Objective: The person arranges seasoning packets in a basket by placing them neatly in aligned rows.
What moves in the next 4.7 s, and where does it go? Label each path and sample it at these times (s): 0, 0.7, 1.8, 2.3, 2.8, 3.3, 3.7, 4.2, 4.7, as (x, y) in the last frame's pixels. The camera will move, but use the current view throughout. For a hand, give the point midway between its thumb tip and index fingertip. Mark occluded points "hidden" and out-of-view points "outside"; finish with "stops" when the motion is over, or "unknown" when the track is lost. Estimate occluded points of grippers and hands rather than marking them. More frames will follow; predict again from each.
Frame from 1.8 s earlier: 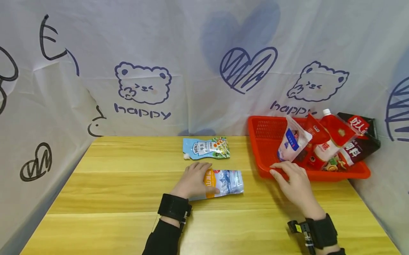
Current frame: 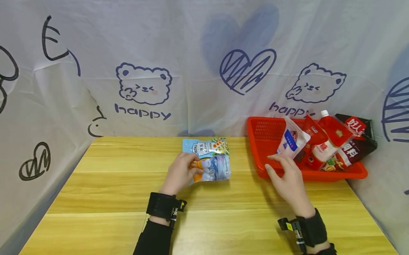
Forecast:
light blue and orange salt pouch: (206, 169) (210, 162) (214, 158) (214, 158) (213, 158) (216, 165) (217, 167) (219, 168) (221, 159)
left hand: (199, 165) (201, 159) (198, 144) (202, 152) (202, 152) (211, 158) (212, 160) (213, 159) (208, 149)
right hand: (262, 160) (236, 152) (231, 151) (230, 152) (226, 156) (220, 161) (221, 162) (222, 161) (228, 156)

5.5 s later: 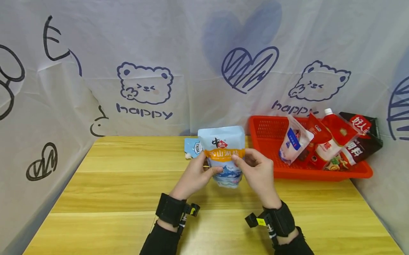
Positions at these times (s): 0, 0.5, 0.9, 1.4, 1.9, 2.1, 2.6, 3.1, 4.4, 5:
light blue and orange salt pouch: (224, 156) (223, 158) (226, 161) (230, 164) (250, 144) (264, 131) (282, 127) (282, 139) stops
left hand: (219, 158) (215, 158) (214, 161) (220, 162) (226, 143) (232, 144) (260, 162) (264, 167) stops
right hand: (231, 154) (237, 150) (237, 153) (234, 159) (257, 136) (271, 122) (287, 121) (284, 129) (289, 139) (273, 167)

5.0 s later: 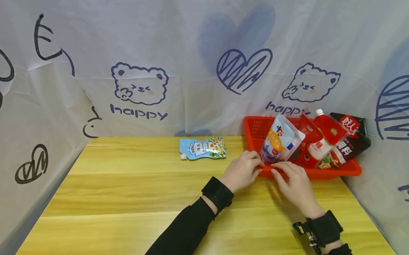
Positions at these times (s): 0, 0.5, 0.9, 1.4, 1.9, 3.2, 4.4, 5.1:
blue Heinz salad dressing pouch: (203, 148) (203, 148) (203, 148) (204, 147) (203, 151) (194, 159) (197, 160) (205, 154)
left hand: (258, 166) (253, 164) (228, 151) (212, 149) (208, 150) (202, 154) (205, 158) (194, 147)
right hand: (267, 167) (266, 166) (266, 166) (266, 166) (266, 166) (262, 160) (221, 150) (230, 146)

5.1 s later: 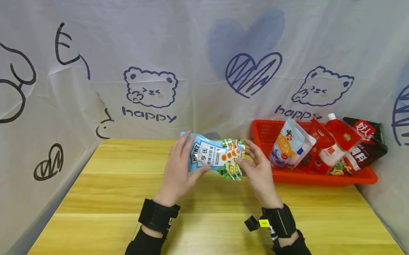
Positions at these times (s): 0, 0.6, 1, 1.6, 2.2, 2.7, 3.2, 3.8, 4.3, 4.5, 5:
blue Heinz salad dressing pouch: (213, 157) (211, 157) (210, 159) (205, 160) (208, 172) (210, 178) (212, 175) (215, 165) stops
left hand: (202, 149) (192, 149) (194, 151) (189, 150) (196, 157) (202, 162) (200, 161) (206, 159) (208, 164) stops
right hand: (238, 149) (237, 149) (237, 150) (232, 150) (224, 160) (216, 170) (217, 170) (223, 164) (223, 163) (223, 163) (229, 154)

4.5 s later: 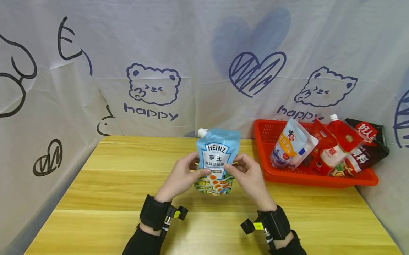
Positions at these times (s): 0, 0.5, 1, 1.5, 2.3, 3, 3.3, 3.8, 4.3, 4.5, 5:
blue Heinz salad dressing pouch: (216, 162) (217, 162) (220, 168) (220, 173) (246, 155) (287, 126) (285, 134) (277, 143) stops
left hand: (209, 162) (208, 163) (209, 166) (209, 168) (216, 149) (261, 167) (268, 171) (266, 171) (267, 171) (267, 171) (252, 164)
right hand: (225, 162) (231, 153) (234, 155) (228, 161) (257, 143) (296, 116) (289, 121) (279, 135) (275, 137) (274, 136) (278, 134)

